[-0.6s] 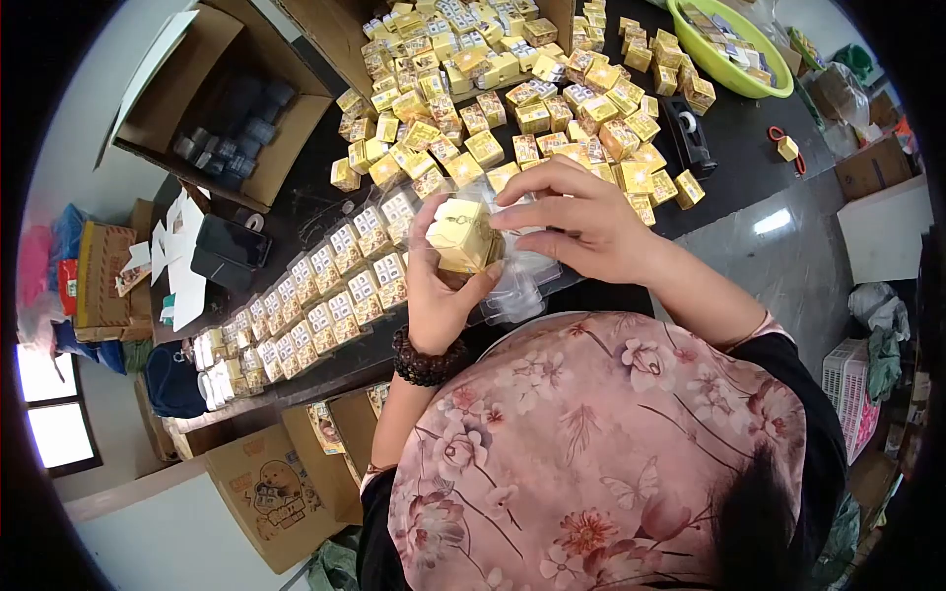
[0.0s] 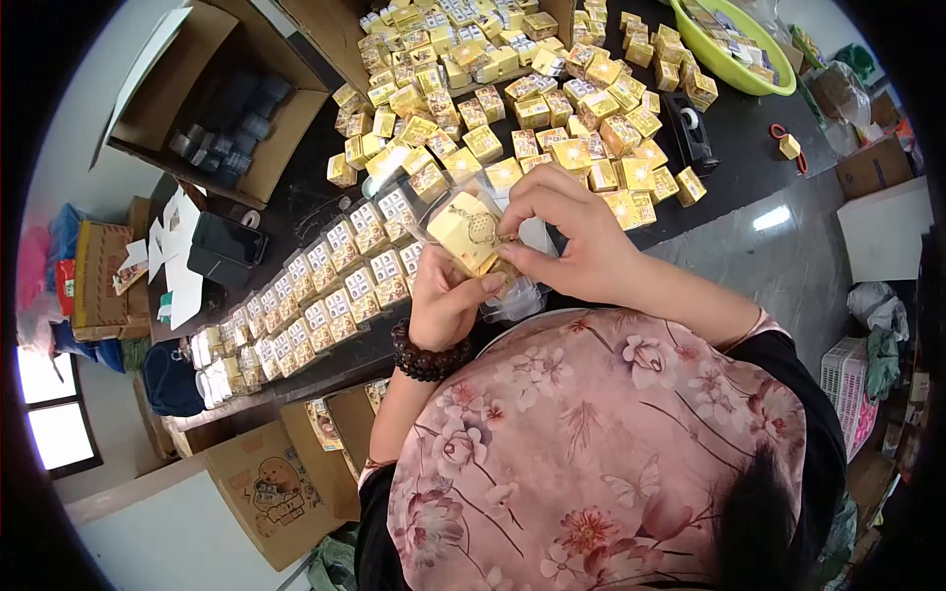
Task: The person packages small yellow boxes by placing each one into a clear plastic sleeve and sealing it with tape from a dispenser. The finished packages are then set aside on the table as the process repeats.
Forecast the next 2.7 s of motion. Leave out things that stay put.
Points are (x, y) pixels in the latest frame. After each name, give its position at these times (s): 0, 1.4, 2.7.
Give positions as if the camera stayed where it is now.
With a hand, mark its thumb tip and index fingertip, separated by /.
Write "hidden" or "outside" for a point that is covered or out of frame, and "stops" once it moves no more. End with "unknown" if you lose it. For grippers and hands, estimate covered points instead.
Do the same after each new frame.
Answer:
small yellow box in clear plastic sleeve: (469, 232) (493, 257) (496, 245)
right hand: (512, 249)/(509, 233) (513, 239)/(492, 238) (534, 225)/(515, 216)

